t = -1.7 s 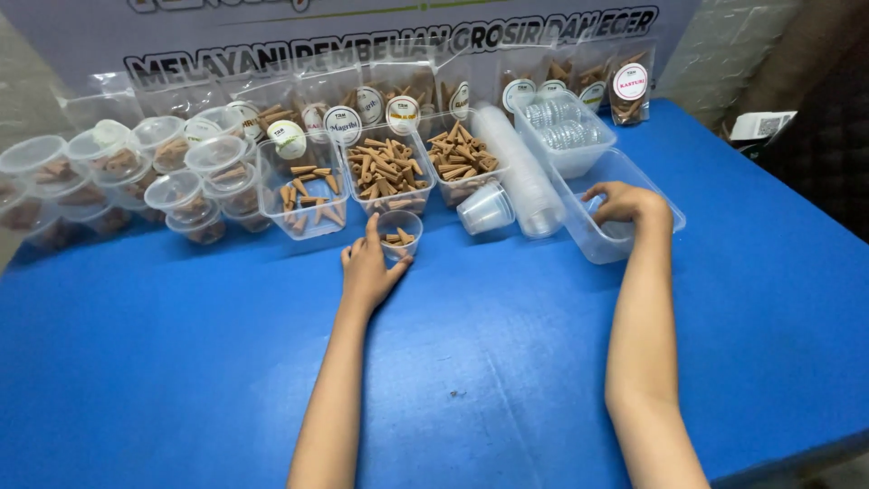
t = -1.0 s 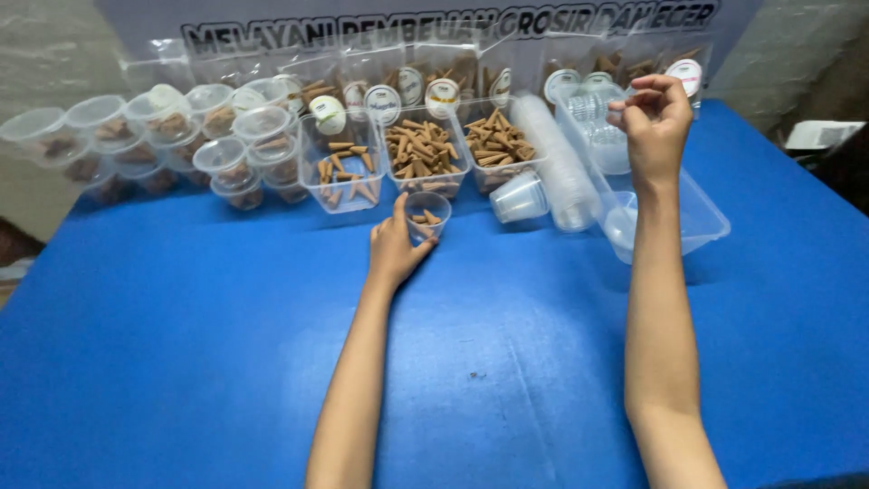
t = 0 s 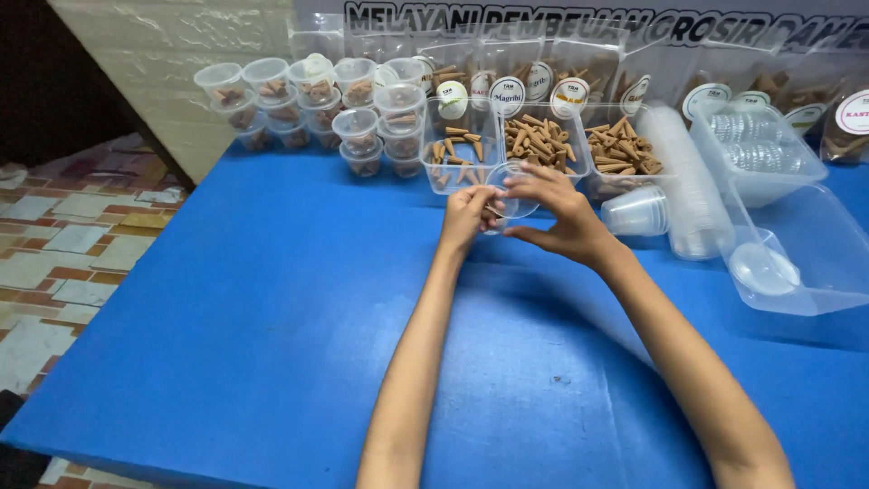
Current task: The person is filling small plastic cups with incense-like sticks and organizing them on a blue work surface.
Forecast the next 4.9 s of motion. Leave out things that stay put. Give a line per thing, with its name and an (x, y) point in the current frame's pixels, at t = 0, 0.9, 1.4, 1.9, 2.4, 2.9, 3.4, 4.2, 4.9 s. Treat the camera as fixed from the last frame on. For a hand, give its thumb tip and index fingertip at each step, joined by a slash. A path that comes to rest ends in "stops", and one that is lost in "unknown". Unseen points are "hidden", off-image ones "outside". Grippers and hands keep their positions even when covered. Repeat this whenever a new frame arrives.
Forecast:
round clear plastic lid: (513, 189) (530, 184) (531, 193) (528, 192) (527, 193) (527, 189) (518, 188) (505, 185) (501, 204)
left hand: (494, 188)/(501, 192) (521, 186)/(527, 166) (525, 191)/(528, 179) (515, 187)/(520, 174) (502, 178)/(509, 174) (514, 177)/(518, 160) (526, 183)/(538, 172) (500, 219)/(470, 180) (502, 248)/(500, 198)
right hand: (502, 231)/(502, 194) (532, 187)/(527, 189) (534, 185)/(534, 191) (534, 182)/(532, 187) (544, 174)/(538, 180) (539, 179)/(534, 189) (534, 181)/(537, 192) (526, 193)/(515, 182) (514, 220)/(506, 208)

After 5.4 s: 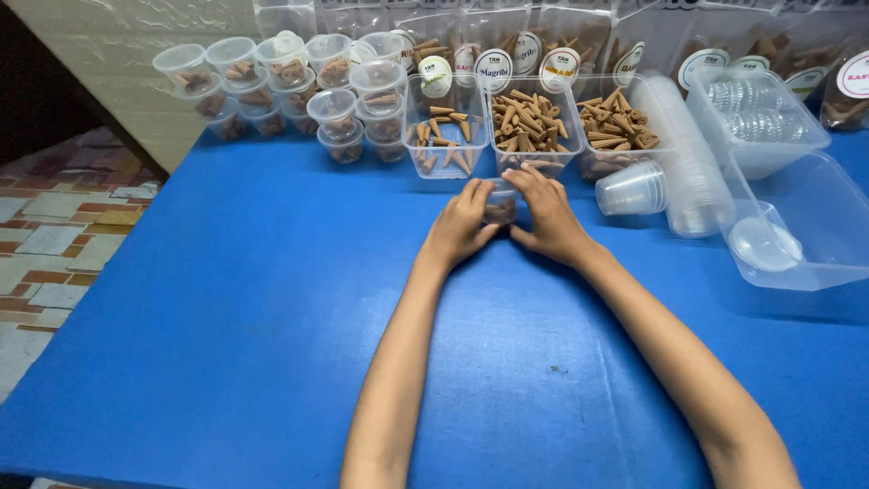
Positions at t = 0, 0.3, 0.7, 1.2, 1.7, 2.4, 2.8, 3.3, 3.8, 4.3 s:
small clear plastic cup of incense cones: (498, 206) (507, 210) (517, 203) (513, 202) (504, 208) (508, 212) (485, 190) (318, 110) (327, 94) (316, 91)
round clear plastic lid: (498, 187) (507, 191) (517, 185) (514, 184) (504, 191) (508, 197) (483, 172) (312, 96) (324, 80) (311, 77)
left hand: (495, 226)/(496, 183) (504, 229)/(498, 182) (498, 223)/(499, 179) (502, 227)/(504, 167) (490, 225)/(488, 189) (498, 219)/(495, 185) (476, 196)/(482, 175) (350, 166)/(292, 160) (346, 172)/(329, 155) (480, 215)/(486, 193)
right hand: (512, 229)/(503, 175) (517, 220)/(507, 178) (516, 222)/(520, 152) (518, 217)/(515, 170) (518, 227)/(500, 169) (514, 226)/(499, 185) (478, 219)/(481, 174) (319, 136)/(318, 110) (320, 105)/(325, 86) (507, 211)/(489, 192)

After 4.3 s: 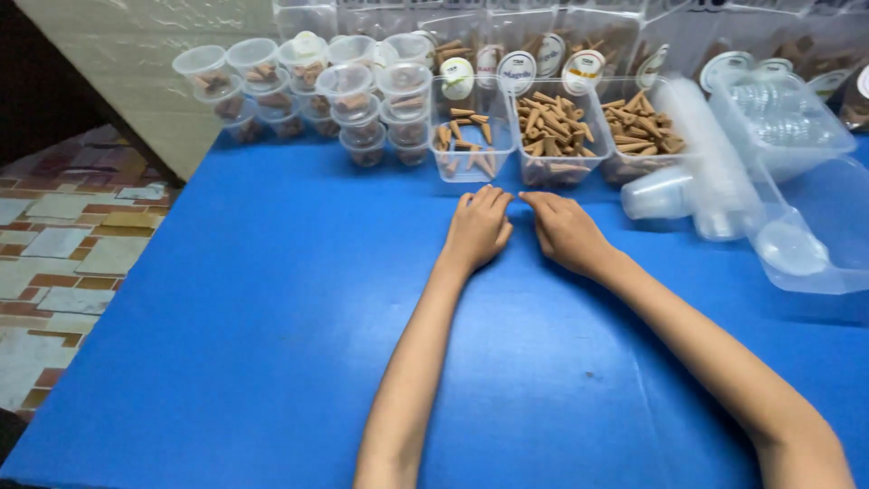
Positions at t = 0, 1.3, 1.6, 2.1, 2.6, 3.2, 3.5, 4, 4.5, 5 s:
short stack of empty clear cups: (659, 194) (632, 198) (570, 203) (660, 194) (665, 195) (673, 197) stops
small clear plastic cup: hidden hidden (560, 220) (501, 200) (468, 190) (464, 197) (469, 197) (474, 198) stops
left hand: (506, 219)/(512, 197) (535, 239)/(524, 205) (578, 238)/(541, 177) (528, 213)/(478, 162) (493, 205)/(446, 163) (479, 215)/(456, 168) (485, 221)/(456, 172) (496, 220)/(460, 179) stops
right hand: (536, 216)/(518, 197) (639, 181)/(649, 166) (575, 197)/(590, 187) (656, 194)/(653, 183) (626, 190)/(624, 183) (467, 203)/(473, 204) (477, 126)/(477, 129) (442, 136)/(452, 120) (463, 173)/(460, 166) (464, 162)/(459, 154)

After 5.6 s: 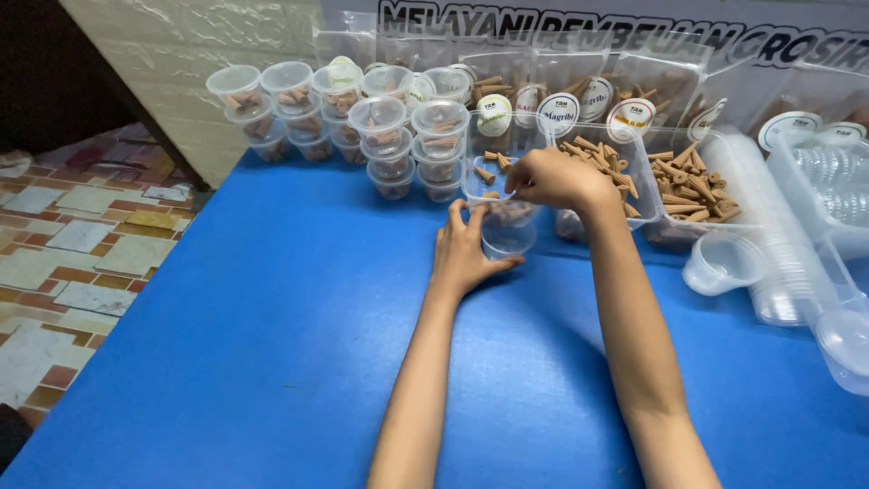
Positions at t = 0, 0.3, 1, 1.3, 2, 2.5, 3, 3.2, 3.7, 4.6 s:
right hand: (516, 195)/(511, 193) (502, 222)/(500, 216) (479, 163)/(490, 177) (461, 184)/(478, 200) (453, 185)/(483, 206) (458, 185)/(491, 205) (438, 182)/(487, 202) (443, 183)/(490, 205) (463, 174)/(499, 193) (476, 215)/(493, 239)

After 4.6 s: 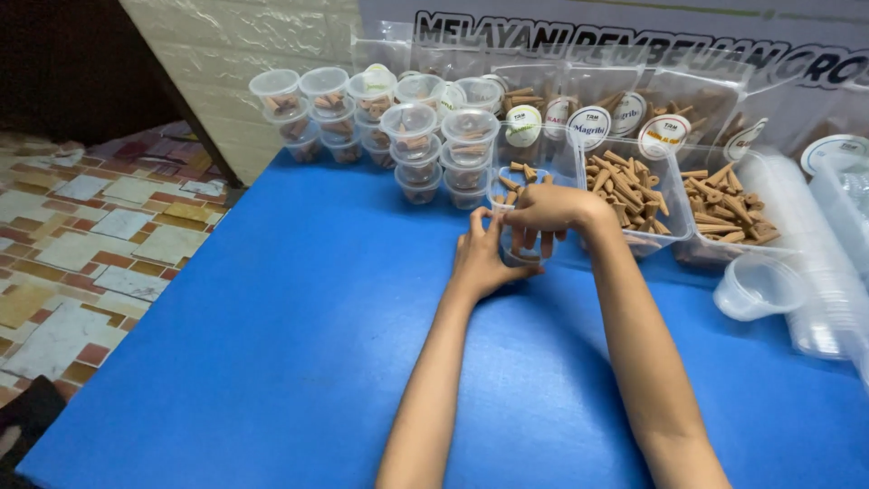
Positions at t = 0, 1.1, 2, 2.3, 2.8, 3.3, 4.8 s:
right hand: (502, 224)/(517, 248) (478, 188)/(499, 201) (487, 185)/(519, 216) (521, 170)/(531, 189) (526, 249)/(510, 240) (504, 230)/(508, 227) (479, 191)/(508, 218)

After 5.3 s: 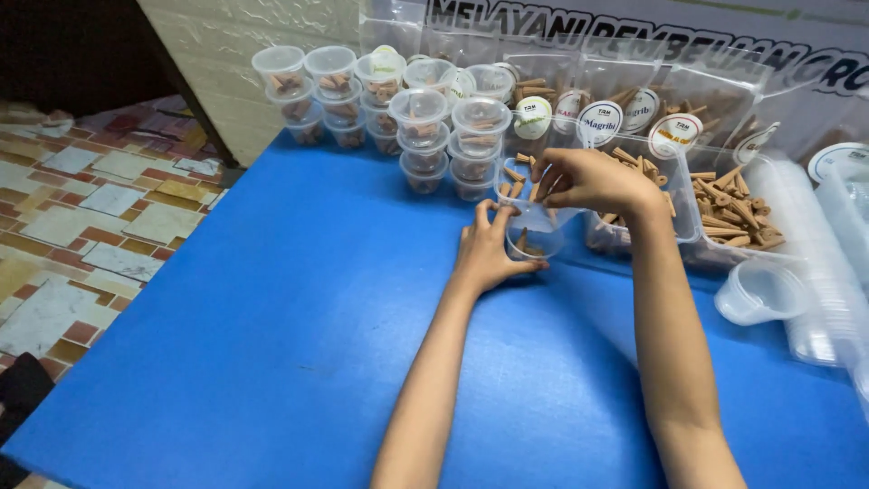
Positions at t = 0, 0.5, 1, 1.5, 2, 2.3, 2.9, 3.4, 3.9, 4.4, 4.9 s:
left hand: (547, 269)/(517, 217) (546, 271)/(517, 218) (546, 269)/(518, 213) (546, 269)/(516, 216) (544, 271)/(514, 218) (545, 270)/(514, 216) (546, 268)/(516, 218) (544, 269)/(515, 215) (532, 276)/(517, 219) (526, 281)/(523, 233) (526, 281)/(522, 233)
right hand: (549, 207)/(536, 185) (527, 244)/(502, 201) (515, 181)/(519, 176) (489, 169)/(504, 197) (490, 185)/(512, 218) (487, 182)/(513, 215) (524, 203)/(529, 187) (525, 236)/(505, 212) (530, 220)/(521, 203) (551, 236)/(540, 249) (545, 240)/(544, 246)

